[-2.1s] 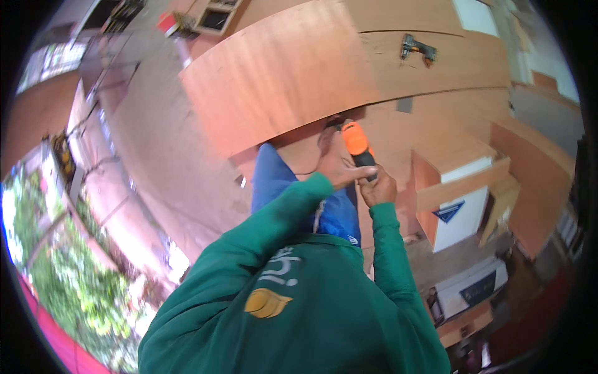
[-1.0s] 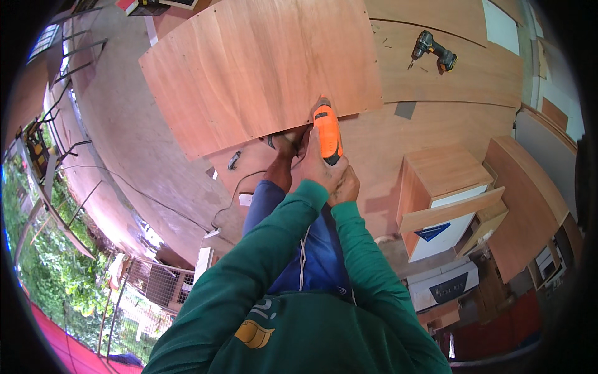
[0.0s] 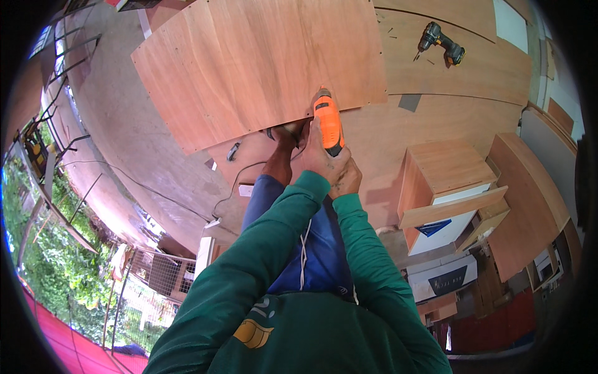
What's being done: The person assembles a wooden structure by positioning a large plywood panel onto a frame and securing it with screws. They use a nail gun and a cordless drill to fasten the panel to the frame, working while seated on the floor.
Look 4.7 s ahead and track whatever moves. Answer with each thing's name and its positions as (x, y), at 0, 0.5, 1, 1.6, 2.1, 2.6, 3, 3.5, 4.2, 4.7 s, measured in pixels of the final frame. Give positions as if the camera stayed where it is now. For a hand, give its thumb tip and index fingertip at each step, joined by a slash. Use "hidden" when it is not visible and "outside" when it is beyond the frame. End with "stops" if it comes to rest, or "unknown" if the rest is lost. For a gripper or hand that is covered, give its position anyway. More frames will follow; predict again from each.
orange corded drill: (328, 122) (332, 108) (336, 109) (337, 109) (337, 111) (338, 110) (333, 108) (341, 126) (375, 109) (342, 20)
left hand: (343, 148)/(313, 117) (353, 128)/(317, 103) (357, 128)/(322, 102) (356, 126)/(321, 100) (356, 128)/(321, 101) (356, 126)/(322, 102) (352, 122)/(317, 100) (362, 147)/(323, 119) (402, 155)/(341, 92) (388, 68)/(305, 11)
right hand: (325, 162)/(339, 148) (327, 150)/(341, 142) (332, 150)/(346, 143) (334, 148)/(344, 145) (335, 149)/(348, 141) (336, 151)/(350, 144) (331, 147)/(344, 139) (338, 170)/(351, 156) (377, 154)/(379, 145) (346, 78)/(354, 77)

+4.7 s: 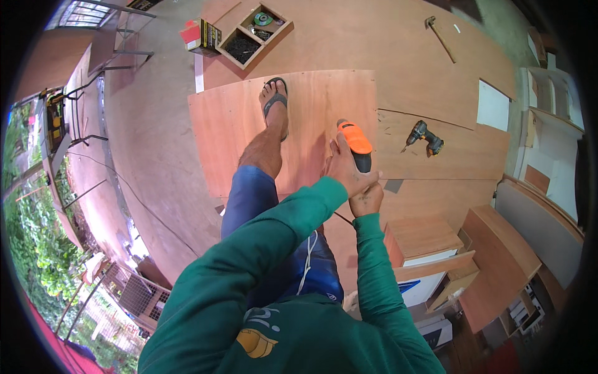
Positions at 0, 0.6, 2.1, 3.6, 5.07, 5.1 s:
orange corded drill: (356, 142) (344, 121) (337, 116) (338, 113) (341, 102) (342, 103)
left hand: (375, 176)/(337, 133) (360, 143)/(328, 124) (345, 135)/(322, 113) (349, 133)/(325, 112) (355, 118)/(328, 105) (355, 119)/(329, 105)
right hand: (351, 177)/(355, 176) (338, 155)/(349, 151) (339, 148)/(340, 148) (340, 148)/(341, 150) (341, 128)/(351, 130) (341, 128)/(351, 130)

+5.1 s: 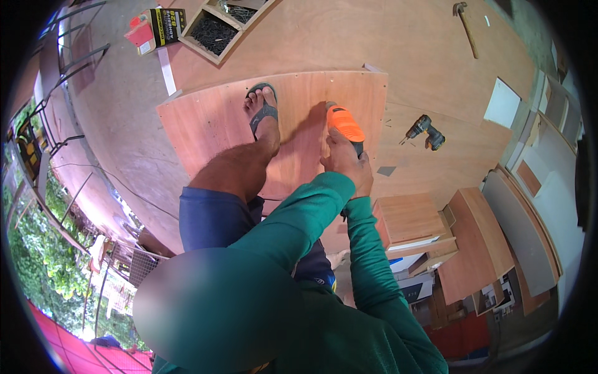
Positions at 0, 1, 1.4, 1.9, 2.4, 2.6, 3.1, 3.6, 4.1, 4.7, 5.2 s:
orange corded drill: (346, 126) (339, 121) (339, 121) (341, 128) (380, 256) (385, 287) (373, 297) (342, 267) (350, 277) (333, 282) (350, 254)
left hand: (359, 155)/(329, 131) (358, 153)/(326, 128) (357, 152)/(328, 127) (360, 160)/(327, 134) (343, 199)/(336, 167) (328, 212)/(320, 184) (331, 250)/(329, 229) (303, 271)/(297, 251) (245, 280)/(249, 272) unknown
right hand: (341, 159)/(352, 155) (341, 157)/(346, 160) (339, 155)/(345, 157) (334, 162)/(352, 152) (352, 258)/(363, 248) (352, 270)/(357, 263) (350, 277)/(350, 272) (324, 251)/(324, 251) (329, 263)/(327, 259) (310, 269)/(311, 268) (324, 244)/(329, 247)

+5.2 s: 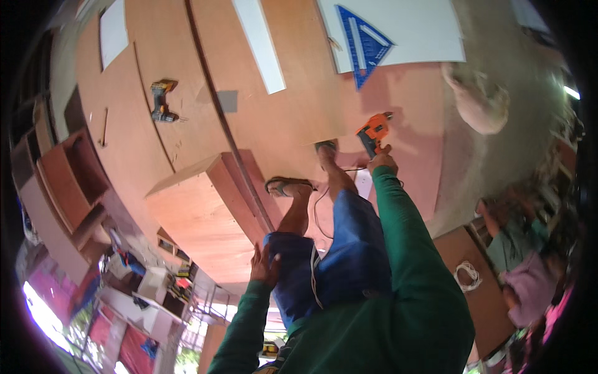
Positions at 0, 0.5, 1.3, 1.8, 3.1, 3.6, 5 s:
orange corded drill: (374, 132) (363, 115) (350, 97) (351, 106) stops
left hand: (278, 257)/(266, 243) (281, 232)/(267, 224) (276, 235)/(266, 226) (282, 230)/(275, 225) (278, 239)/(289, 232) (233, 238)/(253, 223) (222, 236)/(242, 214)
right hand: (373, 164)/(391, 148) (368, 120)/(379, 119) (353, 110)/(373, 112) (346, 165)/(351, 158) (265, 142)/(274, 143) (199, 135)/(205, 127) (198, 60)/(206, 46)

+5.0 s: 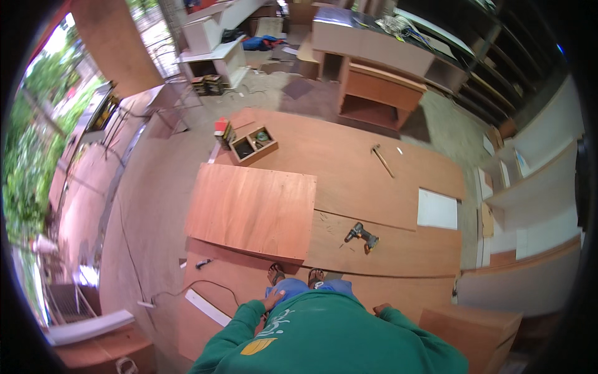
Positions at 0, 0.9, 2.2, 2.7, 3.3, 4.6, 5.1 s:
gray and yellow cordless drill: (362, 236) (362, 236) (357, 233) (362, 236) (330, 219) (297, 160) (289, 135)
left hand: (283, 289)/(278, 287) (269, 283)/(261, 287) (389, 273)/(389, 265) (387, 274)/(386, 268) (277, 305)/(270, 302) (257, 248)/(257, 250) (269, 157)/(267, 158)
right hand: (370, 308)/(373, 312) (359, 297)/(359, 303) (364, 243)/(367, 236) (365, 247)/(367, 241) (330, 218)/(330, 218) (292, 157)/(295, 158) (286, 143)/(288, 142)

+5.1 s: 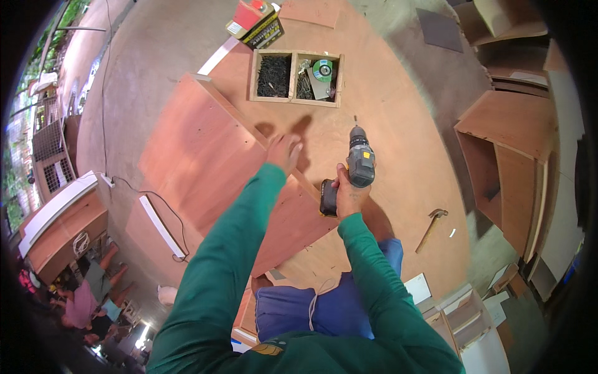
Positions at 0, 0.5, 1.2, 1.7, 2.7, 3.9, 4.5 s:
gray and yellow cordless drill: (351, 176) (372, 154) (371, 152) (363, 160) (385, 153) (379, 159) (378, 157)
handful of small screws: hidden hidden hidden (303, 83) (300, 76) (301, 73) (295, 49)
left hand: (296, 146)/(293, 141) (300, 91)/(300, 92) (304, 90)/(303, 90) (305, 80)/(306, 79) (301, 88)/(300, 87) (309, 87)/(308, 79) (294, 41)/(300, 47)
right hand: (337, 167)/(344, 162) (360, 144)/(365, 141) (365, 142)/(367, 140) (357, 146)/(360, 144) (379, 140)/(378, 141) (373, 146)/(374, 147) (373, 143)/(373, 144)

